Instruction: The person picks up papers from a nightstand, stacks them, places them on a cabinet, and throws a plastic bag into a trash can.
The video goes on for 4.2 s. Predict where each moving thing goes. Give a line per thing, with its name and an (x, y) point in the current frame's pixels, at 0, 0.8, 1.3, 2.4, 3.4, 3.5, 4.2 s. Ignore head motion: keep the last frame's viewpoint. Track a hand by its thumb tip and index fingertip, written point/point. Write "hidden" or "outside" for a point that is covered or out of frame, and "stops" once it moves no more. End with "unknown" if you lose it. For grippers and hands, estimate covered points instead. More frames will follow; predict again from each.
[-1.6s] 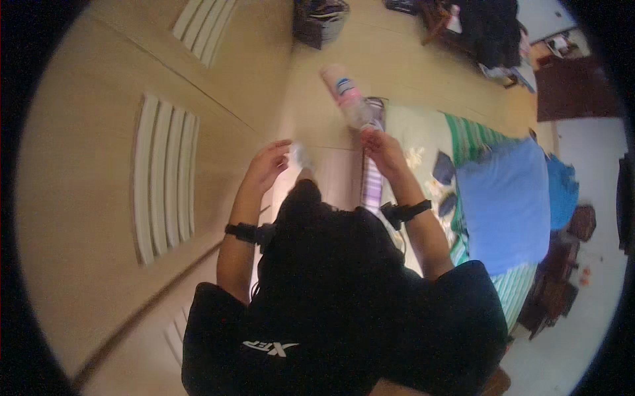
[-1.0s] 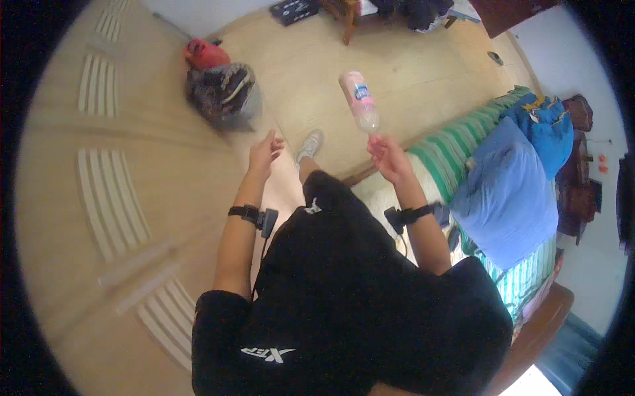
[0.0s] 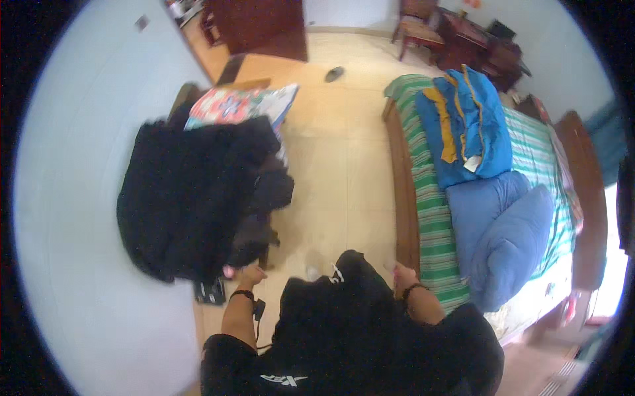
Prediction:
plastic bottle with pink label: (390, 265) (341, 53) (408, 77) (479, 91) stops
left hand: (263, 278)/(257, 278) (256, 145)/(252, 149) (341, 45)/(336, 48) (440, 55)/(437, 55) (473, 77)/(474, 81) (473, 76)/(474, 80) (472, 86)/(472, 89)
right hand: (389, 265)/(389, 265) (350, 59)/(356, 65) (408, 79)/(406, 84) (473, 92)/(471, 96) (476, 91)/(475, 92) stops

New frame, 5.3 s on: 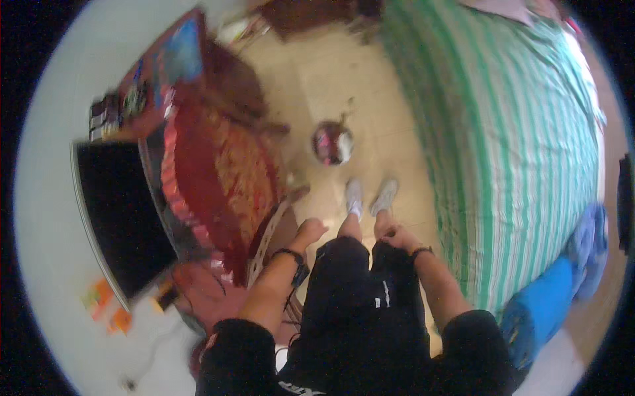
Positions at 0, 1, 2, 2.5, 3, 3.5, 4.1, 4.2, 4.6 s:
left hand: (329, 225)/(323, 228) (441, 292)/(441, 283) (484, 313)/(483, 311) (508, 291)/(507, 291) (571, 279)/(571, 276) (563, 243)/(560, 243) (584, 230)/(583, 228) (600, 221)/(598, 219) (616, 211)/(614, 207)
right hand: (384, 234)/(388, 227) (411, 327)/(408, 326) (414, 342)/(410, 342) (520, 327)/(520, 325) (526, 323)/(523, 323) (571, 270)/(571, 267) (596, 225)/(594, 225) (596, 222)/(595, 223) (604, 204)/(602, 202)

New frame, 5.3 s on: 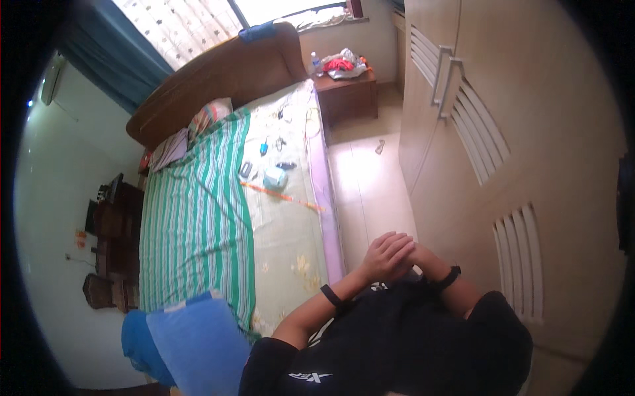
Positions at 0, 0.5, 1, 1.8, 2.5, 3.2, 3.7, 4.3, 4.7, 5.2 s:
stack of papers with white booklet on top: (316, 18) (316, 18) (316, 18) (316, 18) (295, 21) (289, 18) (287, 23) (290, 20) (300, 17) (315, 13)
left hand: (406, 261)/(411, 238) (365, 140)/(363, 125) (333, 93)/(338, 78) (299, 25)/(299, 20) (293, 25)/(289, 21) stops
right hand: (391, 267)/(384, 264) (353, 140)/(350, 138) (356, 81)/(359, 78) (323, 25)/(323, 23) (312, 16)/(312, 20) (301, 20)/(300, 20) (299, 25)/(297, 27) (303, 24)/(300, 24) (314, 21)/(312, 21) (331, 18)/(329, 18)

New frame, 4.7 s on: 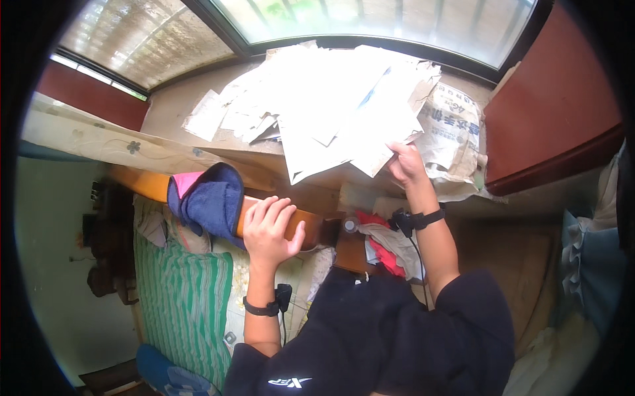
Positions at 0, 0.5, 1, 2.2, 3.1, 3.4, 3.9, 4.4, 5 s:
stack of papers with white booklet on top: (352, 111) (398, 132) (411, 211) (479, 295) (502, 278) (502, 278) (502, 278) hidden hidden
stack of yellowed and brown papers: (256, 97) (256, 97) (256, 97) (256, 97) (256, 97) (256, 97) (256, 97) (256, 97) (242, 64)
left hand: (299, 219)/(293, 206) (296, 214)/(293, 205) (298, 208)/(293, 201) (340, 169)/(340, 164) (389, 196)/(394, 194) (371, 194)/(389, 173) (268, 113)/(265, 102) stops
right hand: (387, 141)/(383, 125) (432, 176)/(428, 158) (442, 257)/(446, 234) (460, 301)/(466, 301) (415, 212)/(408, 204) (386, 156)/(374, 144) (325, 94)/(321, 95) (321, 60)/(323, 60) (308, 64)/(308, 59)

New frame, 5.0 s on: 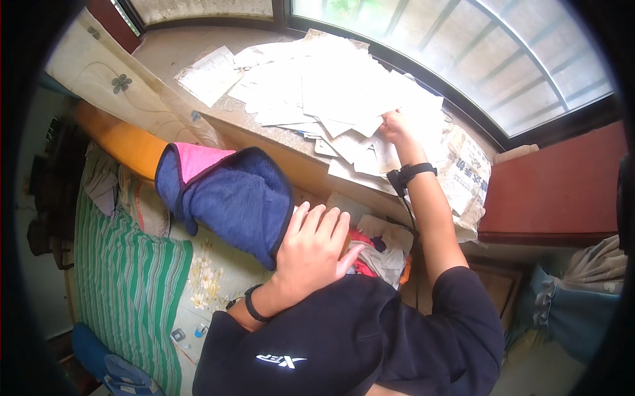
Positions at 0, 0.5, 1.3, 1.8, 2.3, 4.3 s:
stack of yellowed and brown papers: (332, 87) (331, 82) (323, 74) (332, 69) (366, 80) (435, 346)
right hand: (385, 111)/(385, 101) (377, 86)/(359, 83) (352, 93)/(343, 91) (360, 97)/(350, 95) (406, 126)/(395, 119) (411, 393)/(420, 386)

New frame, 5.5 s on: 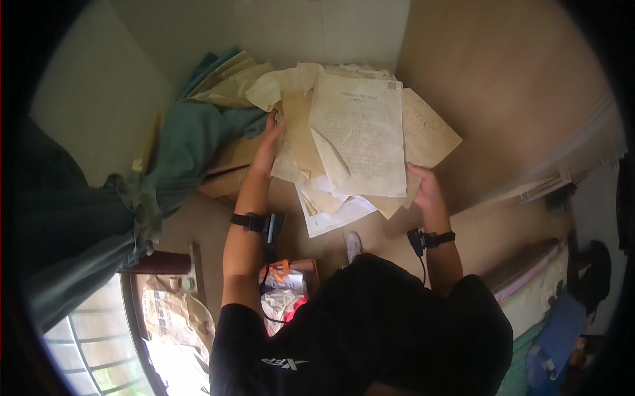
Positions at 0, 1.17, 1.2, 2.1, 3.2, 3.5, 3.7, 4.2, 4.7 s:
stack of loose white papers: (184, 368) (184, 368) (184, 368) (184, 368) (150, 391) (150, 389) (150, 388) (150, 383) (150, 374)
left hand: (282, 120)/(280, 108) (262, 217)/(258, 198) (265, 221)/(265, 207) outside outside outside outside stops
right hand: (410, 162)/(396, 157) (339, 268)/(336, 266) (322, 266)/(321, 267) (204, 389)/(187, 378) (137, 360)/(138, 356) (140, 358)/(140, 355) (142, 357)/(142, 354) (149, 354)/(148, 353) (151, 343)/(152, 342)

